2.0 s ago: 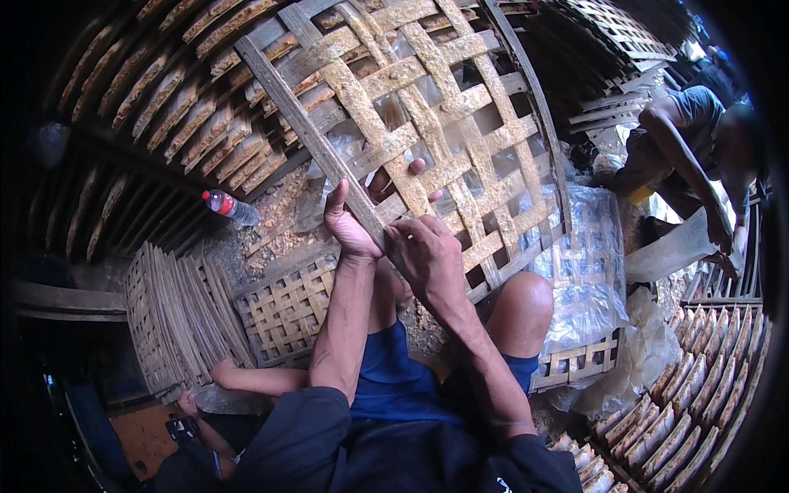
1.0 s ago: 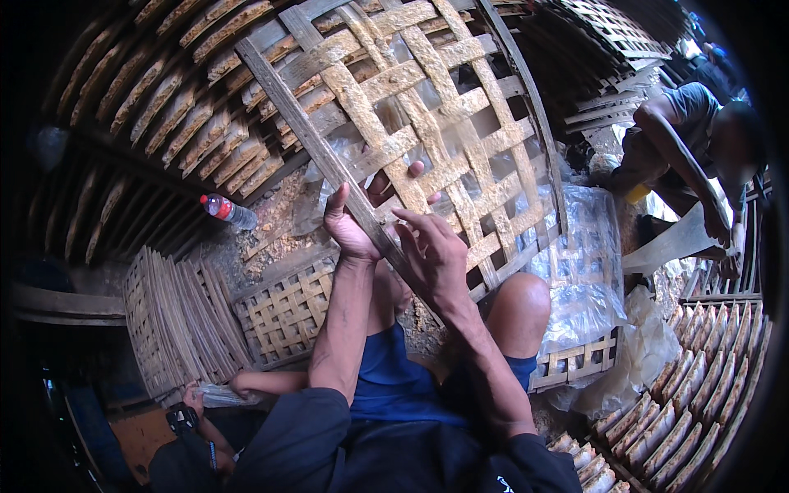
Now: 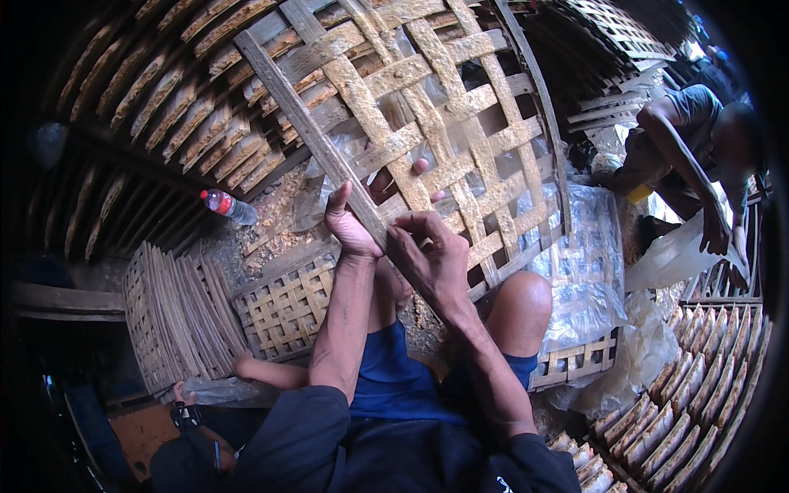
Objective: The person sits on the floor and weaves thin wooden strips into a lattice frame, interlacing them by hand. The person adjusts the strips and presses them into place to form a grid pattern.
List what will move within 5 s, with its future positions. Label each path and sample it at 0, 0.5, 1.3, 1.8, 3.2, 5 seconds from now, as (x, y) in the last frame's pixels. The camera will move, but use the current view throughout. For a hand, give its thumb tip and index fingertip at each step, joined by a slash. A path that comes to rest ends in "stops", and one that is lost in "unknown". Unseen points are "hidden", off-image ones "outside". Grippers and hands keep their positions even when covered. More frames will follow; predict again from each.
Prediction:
woven bamboo lattice tray: (419, 133) (420, 134) (420, 134) (420, 136) (436, 116) (413, 134)
left hand: (326, 185)/(387, 141) (340, 188)/(389, 145) (343, 186)/(381, 140) (332, 191)/(393, 144) (333, 189)/(373, 140) (321, 194)/(354, 137)
right hand: (395, 233)/(401, 222) (401, 231)/(410, 214) (394, 237)/(405, 211) (433, 240)/(434, 226) (422, 224)/(433, 221) (439, 275)/(441, 272)

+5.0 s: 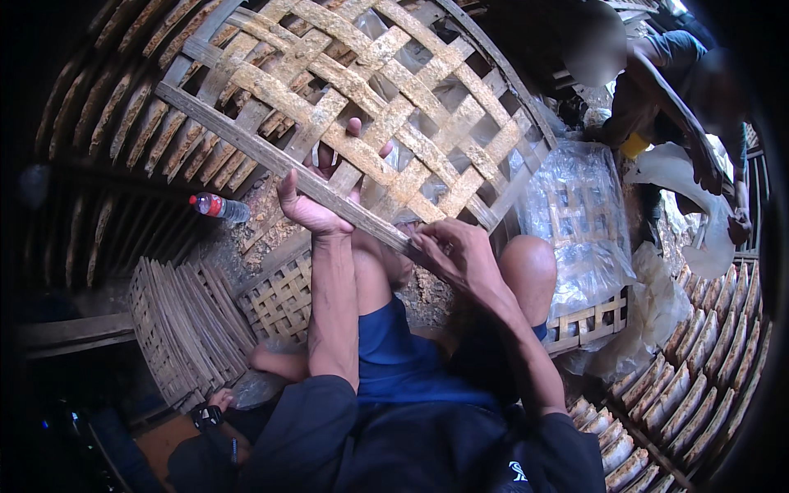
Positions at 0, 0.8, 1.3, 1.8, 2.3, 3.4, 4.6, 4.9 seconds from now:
woven bamboo lattice tray: (367, 99) (371, 97) (374, 95) (376, 97) (379, 93) (377, 102) (385, 106) (391, 114)
left hand: (280, 176)/(308, 113) (288, 169)/(323, 110) (290, 168)/(327, 111) (289, 171)/(327, 114) (289, 168)/(324, 114) (286, 177)/(316, 118) (288, 176)/(321, 118) (286, 183)/(314, 115)
right hand: (420, 241)/(422, 237) (405, 235)/(407, 230) (415, 237)/(416, 235) (420, 244)/(416, 235) (399, 235)/(401, 225) (445, 258)/(443, 245) (443, 251)/(442, 233) (464, 263)/(462, 253)

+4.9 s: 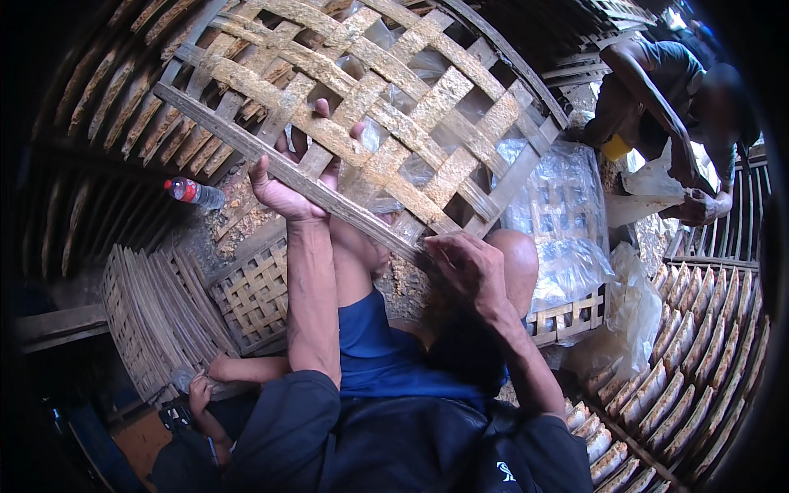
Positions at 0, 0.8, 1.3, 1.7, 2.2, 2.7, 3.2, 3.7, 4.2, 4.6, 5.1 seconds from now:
left hand: (251, 165)/(285, 96) (252, 162)/(276, 102) (252, 160)/(277, 101) (250, 165)/(279, 101) (254, 161)/(285, 98) (254, 163)/(284, 97) (254, 165)/(276, 102) (254, 164)/(275, 101) (260, 164)/(276, 103) (256, 168)/(270, 106) (255, 165)/(279, 102)
right hand: (435, 255)/(433, 244) (427, 260)/(425, 247) (428, 253)/(429, 239) (418, 258)/(419, 247) (417, 259)/(419, 249) (417, 258)/(418, 246) (434, 253)/(437, 241) (427, 243)/(432, 219) (450, 256)/(455, 250) (458, 272)/(457, 261) (442, 261)/(437, 244)

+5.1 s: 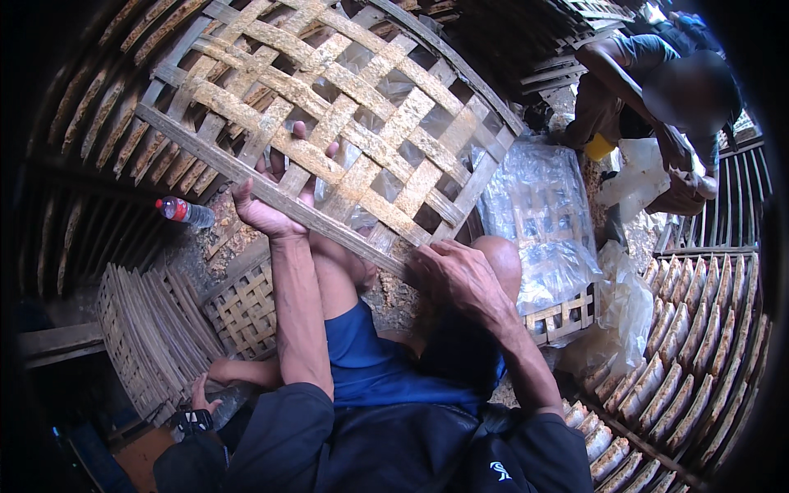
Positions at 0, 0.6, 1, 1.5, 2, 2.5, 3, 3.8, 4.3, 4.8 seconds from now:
woven bamboo lattice tray: (333, 118) (352, 116) (351, 116) (330, 109) (322, 90) (355, 85) (430, 114) (424, 122) (446, 107) (371, 125)
left hand: (239, 185)/(259, 123) (237, 190)/(263, 131) (238, 189)/(261, 130) (245, 186)/(271, 125) (271, 183)/(301, 121) (312, 194)/(335, 128) (345, 254)/(366, 215) (295, 139)/(323, 135) (331, 143)/(349, 129) (310, 131)/(329, 127)
right hand: (422, 269)/(417, 254) (483, 194)/(489, 194) (506, 187)/(494, 189) (464, 182)/(476, 167) (414, 92)/(434, 92) (434, 81)/(430, 101) (492, 68)/(458, 85) (370, 134)/(398, 113) (373, 170)/(401, 141) (337, 240)/(342, 194)

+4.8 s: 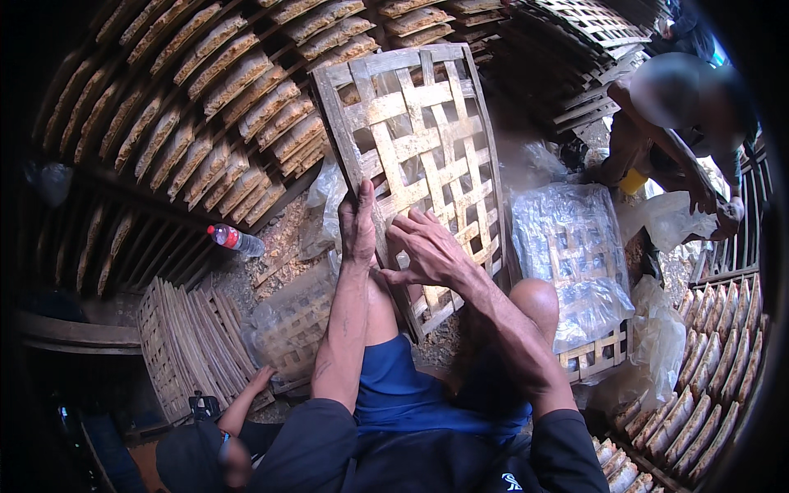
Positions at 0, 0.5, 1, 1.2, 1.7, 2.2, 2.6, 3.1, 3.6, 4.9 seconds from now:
woven bamboo lattice tray: (419, 175) (397, 158) (402, 160) (404, 159) (403, 160) (403, 152) (409, 150) (409, 153) stops
left hand: (365, 180)/(381, 174) (317, 190)/(357, 168) (317, 191)/(366, 167) (318, 192)/(367, 170) (317, 195)/(364, 170) (322, 196)/(372, 170) (330, 201)/(370, 192) (342, 202)/(360, 200) (344, 199)/(367, 191) (337, 203)/(374, 192)
right hand: (387, 279)/(393, 237) (387, 239)/(381, 221) (382, 230)/(376, 217) (384, 232)/(376, 218) (380, 235)/(375, 221) (364, 219)/(360, 206) (360, 208)/(359, 192) (364, 204)/(367, 195) (365, 203)/(368, 194) (373, 212)/(374, 200)

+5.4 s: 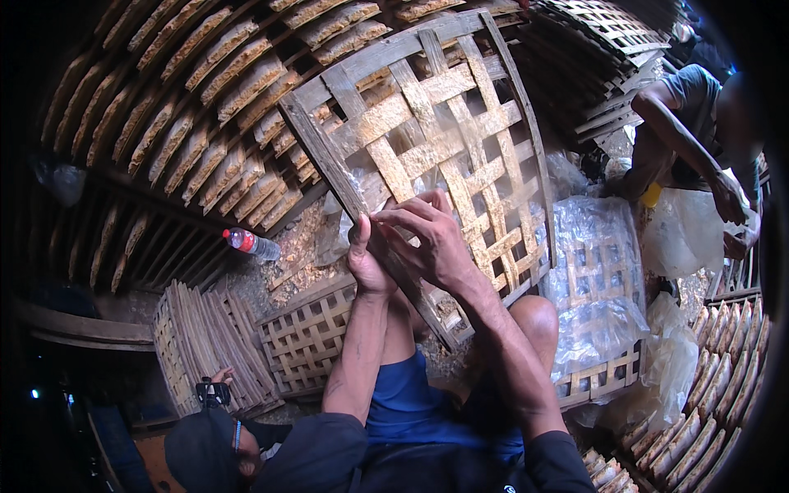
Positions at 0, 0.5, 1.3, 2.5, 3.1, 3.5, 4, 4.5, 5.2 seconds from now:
left hand: (352, 216)/(393, 204) (345, 213)/(395, 203) (347, 214)/(398, 192) (352, 220)/(379, 198) (357, 225)/(374, 191) (361, 224)/(375, 190) (356, 213)/(388, 186) (361, 212)/(373, 181) (362, 213)/(379, 182)
right hand: (388, 238)/(381, 218) (393, 236)/(383, 218) (399, 243)/(388, 225) (376, 216)/(371, 200) (362, 202)/(357, 176) (359, 187)/(354, 163) (385, 176)/(381, 157) (361, 182)/(363, 172) (372, 183)/(380, 182)

